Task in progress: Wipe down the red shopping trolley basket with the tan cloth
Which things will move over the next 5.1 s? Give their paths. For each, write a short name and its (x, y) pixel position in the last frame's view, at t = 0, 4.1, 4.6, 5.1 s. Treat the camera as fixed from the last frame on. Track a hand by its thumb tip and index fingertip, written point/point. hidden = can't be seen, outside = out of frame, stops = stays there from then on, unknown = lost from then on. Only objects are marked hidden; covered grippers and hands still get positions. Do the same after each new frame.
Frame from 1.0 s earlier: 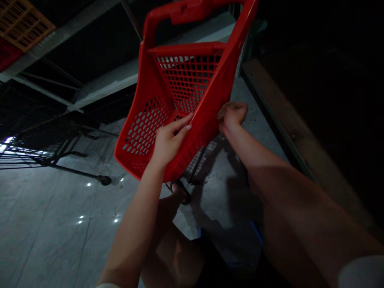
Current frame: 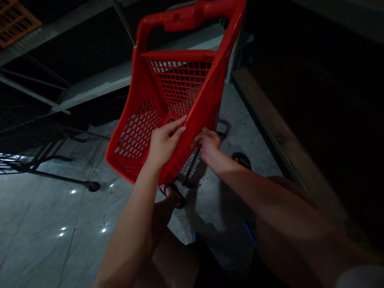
red shopping trolley: (174, 104) (162, 109) (156, 104) (147, 104)
tan cloth: (200, 139) (197, 129) (180, 154) (182, 130)
left hand: (186, 128)/(189, 117) (154, 165)/(158, 165) (159, 151)/(160, 162) (174, 146)/(169, 156)
right hand: (202, 132)/(204, 131) (196, 130)/(199, 122) (173, 160)/(178, 158) (182, 139)/(182, 127)

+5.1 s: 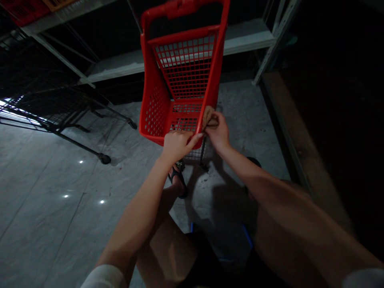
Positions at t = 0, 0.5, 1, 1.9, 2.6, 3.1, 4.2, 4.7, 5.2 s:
red shopping trolley: (183, 86) (174, 86) (173, 87) (176, 88) (176, 86) (178, 87) (179, 86) (176, 87) (176, 79)
tan cloth: (209, 119) (201, 138) (203, 141) hidden (221, 123) (225, 122) hidden hidden (226, 112)
left hand: (200, 133)/(190, 142) (201, 126)/(193, 134) (198, 125)/(191, 133) (203, 126)/(212, 116) (205, 125)/(212, 115) (205, 126)/(213, 114) (204, 126)/(214, 114) (185, 130)/(194, 125) (201, 126)/(213, 117)
right hand: (206, 129)/(209, 117) (198, 139)/(200, 131) (201, 141)/(202, 134) unknown

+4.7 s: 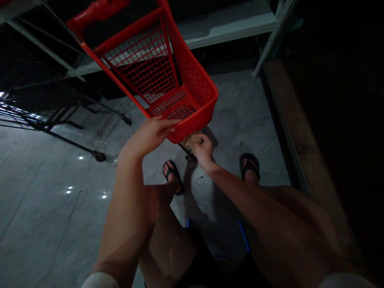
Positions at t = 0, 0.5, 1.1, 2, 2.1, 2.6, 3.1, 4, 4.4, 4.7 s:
red shopping trolley: (161, 78) (161, 69) (155, 77) (151, 79) (149, 80) (147, 83) (150, 86) (152, 86) (151, 88) (148, 91)
tan cloth: hidden (219, 107) (220, 93) (207, 120) (208, 129) (211, 110) (207, 125) (217, 106) (211, 125) (215, 100)
left hand: (174, 129)/(184, 122) (191, 123)/(205, 113) (191, 120)/(196, 120) (194, 104)/(195, 107) (194, 105)/(195, 107) (194, 109)/(194, 110) (204, 111)/(208, 110) (178, 104)/(182, 102) (182, 102)/(192, 98) (181, 103)/(191, 100)

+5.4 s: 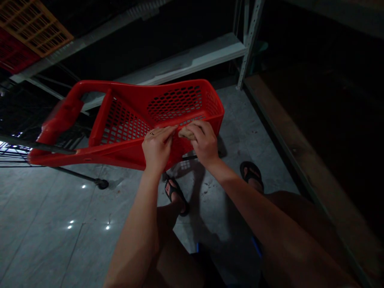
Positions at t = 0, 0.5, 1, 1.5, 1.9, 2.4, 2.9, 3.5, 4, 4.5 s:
red shopping trolley: (143, 126) (145, 126) (145, 125) (143, 126) (148, 126) (144, 125) (143, 121) (162, 113) (169, 113) (170, 117)
tan cloth: (188, 132) (193, 139) (223, 121) (193, 133) (188, 131) (197, 128) (172, 138) (188, 134) (222, 116) (245, 110)
left hand: (171, 132)/(178, 126) (172, 130)/(178, 125) (172, 131)/(178, 126) (173, 129)/(178, 124) (147, 132)/(152, 126) (131, 133)/(132, 139) (135, 128)/(136, 133) (165, 121)/(164, 122) (178, 120)/(177, 121) (178, 128)/(175, 126)
right hand: (194, 136)/(184, 131) (195, 142)/(187, 140) (226, 125)/(220, 119) (190, 140)/(185, 136) (195, 136)/(189, 129) (190, 135)/(195, 125) (174, 140)/(172, 137) (184, 136)/(188, 131) (225, 115)/(224, 109) (246, 110)/(248, 104)

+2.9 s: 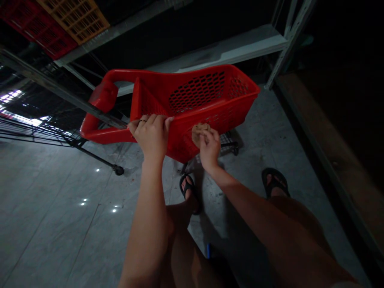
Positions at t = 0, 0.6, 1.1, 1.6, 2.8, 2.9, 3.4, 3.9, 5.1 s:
red shopping trolley: (179, 110) (203, 103) (213, 103) (214, 108) (212, 108) (214, 107) (215, 108) (216, 109) (212, 110)
tan cloth: (200, 133) (221, 129) (263, 114) (292, 109) (260, 120) (260, 119) (210, 158) (249, 128) (224, 143)
left hand: (170, 117)/(169, 122) (206, 112)/(202, 114) (223, 111)/(218, 113) (223, 120)/(215, 119) (216, 120)/(212, 119) (216, 120)/(212, 119) (215, 119)/(210, 119) (212, 121)/(207, 119) (206, 121)/(201, 121)
right hand: (203, 135)/(200, 131) (216, 131)/(221, 127) (266, 113)/(267, 106) (293, 109)/(298, 103) (266, 117)/(270, 111) (261, 122)/(265, 117) (208, 163)/(209, 163) (260, 120)/(263, 116) (216, 156)/(219, 139)

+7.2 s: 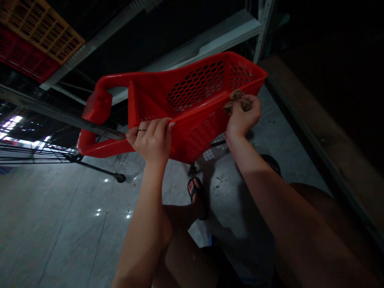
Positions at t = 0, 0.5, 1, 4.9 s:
red shopping trolley: (178, 108) (177, 110) (175, 111) (201, 106)
tan cloth: (236, 102) (198, 143) (234, 116) hidden
left hand: (173, 120)/(171, 120) (168, 122)/(166, 121) (165, 125)/(164, 126) (197, 128)/(208, 115)
right hand: (237, 104)/(237, 99) (200, 146)/(198, 142) (230, 122)/(233, 115) unknown

